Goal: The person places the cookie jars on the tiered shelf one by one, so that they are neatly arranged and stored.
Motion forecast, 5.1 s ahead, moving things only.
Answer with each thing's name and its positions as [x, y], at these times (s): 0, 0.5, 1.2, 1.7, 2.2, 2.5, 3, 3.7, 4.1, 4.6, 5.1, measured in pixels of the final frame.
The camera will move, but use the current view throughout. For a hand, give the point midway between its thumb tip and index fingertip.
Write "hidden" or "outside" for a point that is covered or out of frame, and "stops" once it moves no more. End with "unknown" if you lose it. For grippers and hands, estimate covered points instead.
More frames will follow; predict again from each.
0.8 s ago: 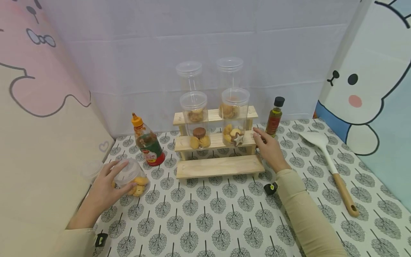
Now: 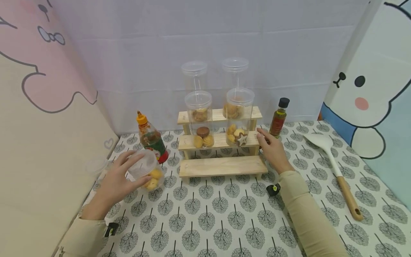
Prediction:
short clear jar of yellow cookies: [146, 171] [175, 163] [204, 160] stops
left hand: [147, 166] [177, 159] [206, 158] [208, 158] [208, 157] [208, 157] [208, 157] [180, 155] [138, 155] [106, 161] [103, 163]

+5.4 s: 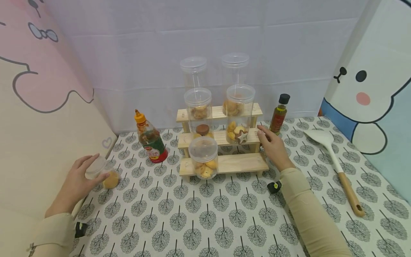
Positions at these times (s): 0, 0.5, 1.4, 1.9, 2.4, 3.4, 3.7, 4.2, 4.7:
small clear jar with round golden cookies: [103, 173] [104, 173] [120, 176] [152, 181] [190, 190] [245, 163] [248, 156] [248, 153] hidden
left hand: [102, 163] [102, 163] [120, 167] [153, 174] [191, 183] [248, 158] [250, 149] [250, 147] unknown

